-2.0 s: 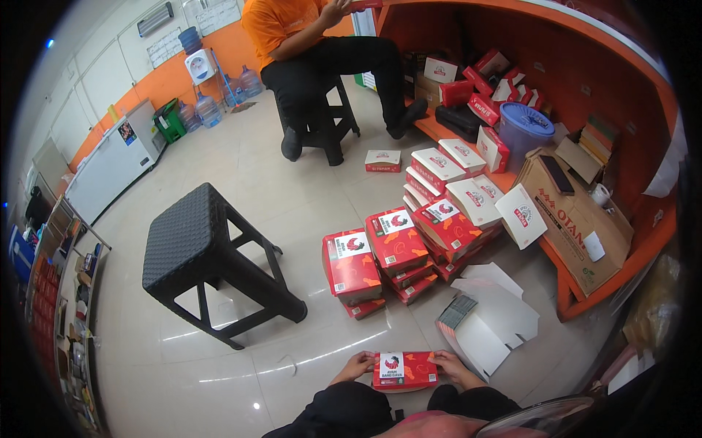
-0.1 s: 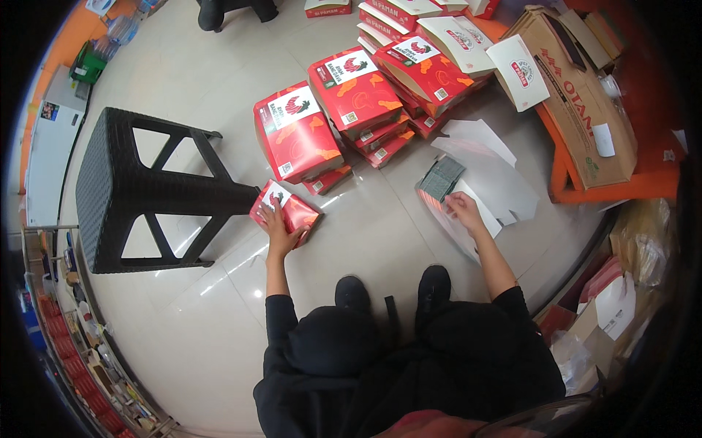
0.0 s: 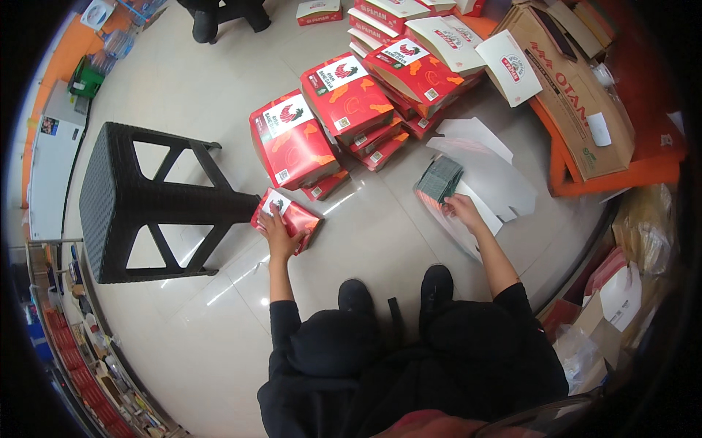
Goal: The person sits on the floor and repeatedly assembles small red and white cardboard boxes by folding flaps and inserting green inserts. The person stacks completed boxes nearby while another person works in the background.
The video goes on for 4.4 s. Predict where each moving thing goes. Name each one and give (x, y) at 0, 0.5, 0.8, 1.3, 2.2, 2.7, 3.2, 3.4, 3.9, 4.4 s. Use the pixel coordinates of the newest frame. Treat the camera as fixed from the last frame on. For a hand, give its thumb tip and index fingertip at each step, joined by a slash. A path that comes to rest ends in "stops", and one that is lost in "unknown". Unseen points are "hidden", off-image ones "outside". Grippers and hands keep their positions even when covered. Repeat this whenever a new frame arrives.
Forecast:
red and white cardboard food box: (478, 188) (452, 211) (396, 211) (384, 216) (357, 230) (366, 244) stops
left hand: (307, 232)/(269, 205) (407, 238)/(403, 222) (355, 219)/(367, 219) (358, 225)/(347, 220) (390, 247)/(393, 244) (380, 240)/(382, 236) stops
right hand: (447, 197)/(449, 203) (417, 250)/(421, 247) (470, 198)/(464, 202) (411, 216)/(412, 217) (399, 229)/(389, 242) (416, 239)/(423, 222) (407, 251)/(402, 235) (408, 252)/(401, 238) (407, 250)/(398, 237) (406, 249)/(396, 234)

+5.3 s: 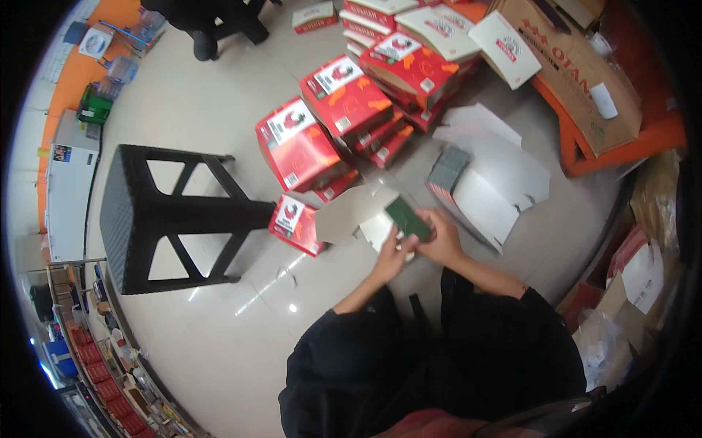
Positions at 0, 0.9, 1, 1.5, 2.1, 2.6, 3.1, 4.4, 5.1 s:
red and white cardboard food box: (375, 219) (412, 212) (411, 215) (411, 217) (415, 227) (408, 252) (405, 261) (390, 233) (393, 235)
left hand: (414, 237)/(408, 220) (409, 253)/(404, 222) (408, 258)/(403, 230) (403, 261)/(408, 239) (416, 274)/(426, 257) (339, 224)/(347, 216) (385, 236)/(384, 230) (343, 237)/(345, 223) (360, 248)/(359, 234)
right hand: (412, 238)/(417, 213) (424, 213)/(435, 205) (421, 216)/(434, 209) (426, 228)/(428, 218) (450, 212)/(447, 200) (432, 223)/(428, 227) (418, 225)/(416, 216) (436, 229)/(432, 219) (430, 241)/(422, 218)

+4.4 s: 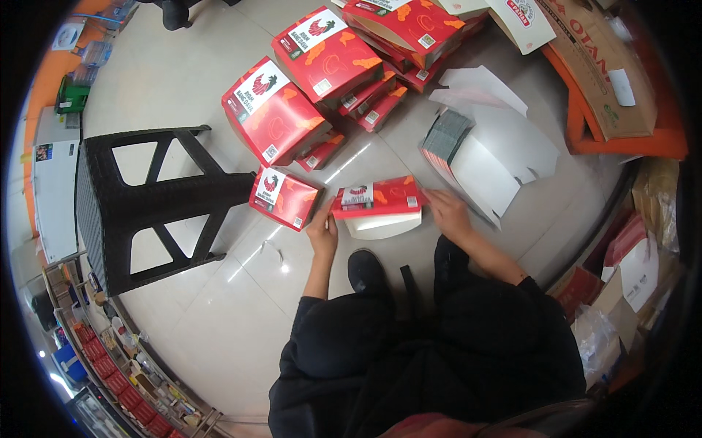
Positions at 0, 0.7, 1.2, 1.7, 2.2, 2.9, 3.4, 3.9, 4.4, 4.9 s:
red and white cardboard food box: (378, 206) (382, 208) (380, 209) (381, 211) (388, 210) (381, 221) (383, 225) (386, 221) (387, 221) (357, 222)
left hand: (328, 212)/(329, 197) (347, 221)/(345, 206) (333, 215)/(333, 201) (350, 225)/(347, 209) (351, 213)/(351, 208) (352, 212)/(349, 204) (352, 212)/(349, 205) (353, 213)/(350, 207) (357, 218)/(349, 207) (334, 230)/(320, 210)
right hand: (429, 201)/(425, 190) (423, 214)/(415, 190) (436, 200)/(419, 182) (420, 211)/(419, 190) (423, 210)/(424, 189) (420, 208)/(421, 200) (419, 208)/(424, 209) (419, 210)/(422, 201) (420, 214)/(421, 193) (393, 232)/(389, 211)

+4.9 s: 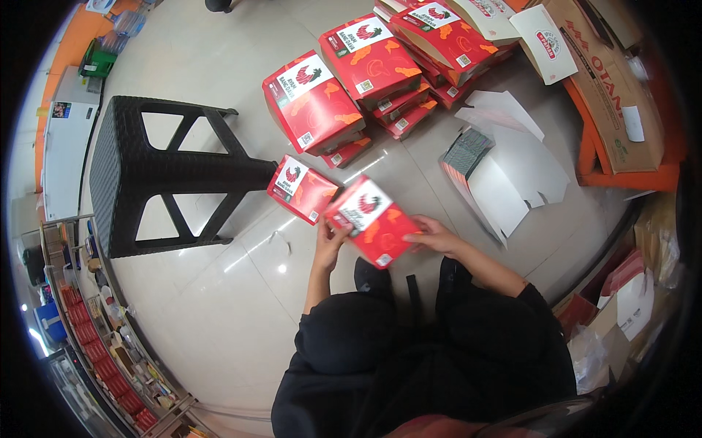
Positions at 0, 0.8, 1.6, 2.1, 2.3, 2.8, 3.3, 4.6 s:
red and white cardboard food box: (373, 222) (293, 172) stops
red and white cardboard food box: (505, 165) (505, 164) (410, 197) (407, 199) (400, 201) (400, 204) (409, 212) (407, 202)
left hand: (349, 228)/(337, 208) (270, 168)/(268, 164) (370, 209)/(377, 205) (364, 209)/(376, 209) (359, 209)/(370, 209) (364, 210)/(379, 213) (371, 212)/(381, 216) (366, 203)/(350, 191)
right hand: (406, 237)/(403, 217) (474, 167)/(475, 179) (462, 198)/(463, 194) (469, 207)/(428, 203) (453, 207)/(417, 208) (438, 216)/(410, 205) (444, 227)/(424, 191) (424, 206)/(421, 209)

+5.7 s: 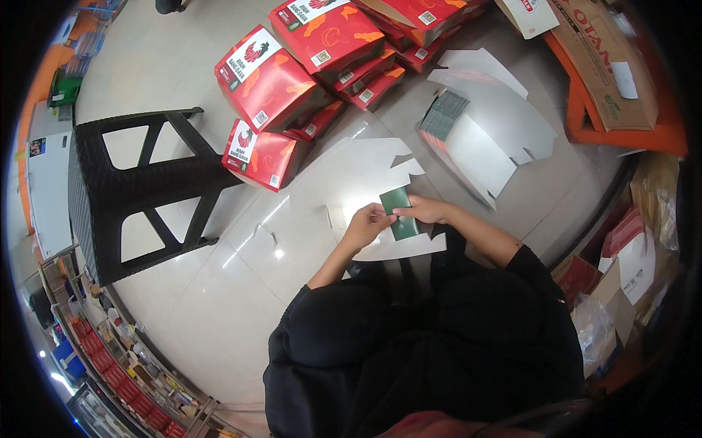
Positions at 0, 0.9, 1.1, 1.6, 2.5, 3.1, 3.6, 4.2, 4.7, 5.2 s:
red and white cardboard food box: (367, 199) (356, 200) (350, 201) (351, 206) (359, 206) (384, 207) (381, 192) (381, 190) (396, 183) (396, 213)
left hand: (396, 216)/(388, 213) (380, 192)/(384, 190) (380, 193)/(380, 192) (383, 193)/(381, 195) (393, 201)/(385, 184) (389, 215)/(397, 210) (381, 244)/(382, 217) (387, 236)/(392, 215) (405, 245)/(418, 218) (325, 185)/(353, 181)
right hand: (394, 212)/(387, 209) (422, 195)/(421, 186) (416, 207)/(406, 199) (416, 208)/(406, 202) (411, 206)/(401, 194) (405, 209)/(402, 197) (400, 192)/(403, 192) (404, 204)/(402, 200) (426, 178)/(431, 151) (420, 176)/(416, 187)

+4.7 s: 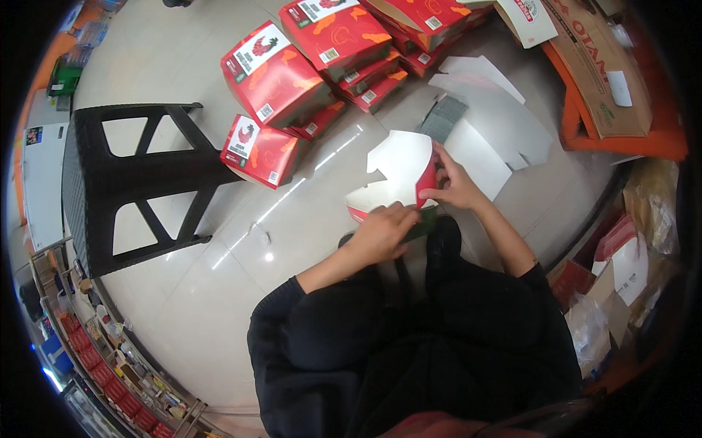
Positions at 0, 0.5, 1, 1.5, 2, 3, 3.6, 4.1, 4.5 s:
red and white cardboard food box: (395, 184) (392, 214) (388, 200) (386, 207) (378, 195) (381, 204) (373, 206) (245, 159) (247, 145)
left hand: (402, 246)/(417, 218) (322, 185)/(351, 182) (363, 180)/(353, 170) (354, 177)/(354, 170) (325, 191)/(319, 186) (348, 210)/(343, 200) (350, 219)/(337, 193) (228, 174)/(230, 171) (220, 167)/(231, 157)
right hand: (424, 179)/(430, 154) (417, 179)/(413, 189) (403, 172)/(402, 157) (403, 170)/(398, 167) (429, 173)/(430, 167) (416, 212)/(415, 184) (408, 215)/(404, 199) (419, 185)/(418, 175) (447, 138)/(454, 142)

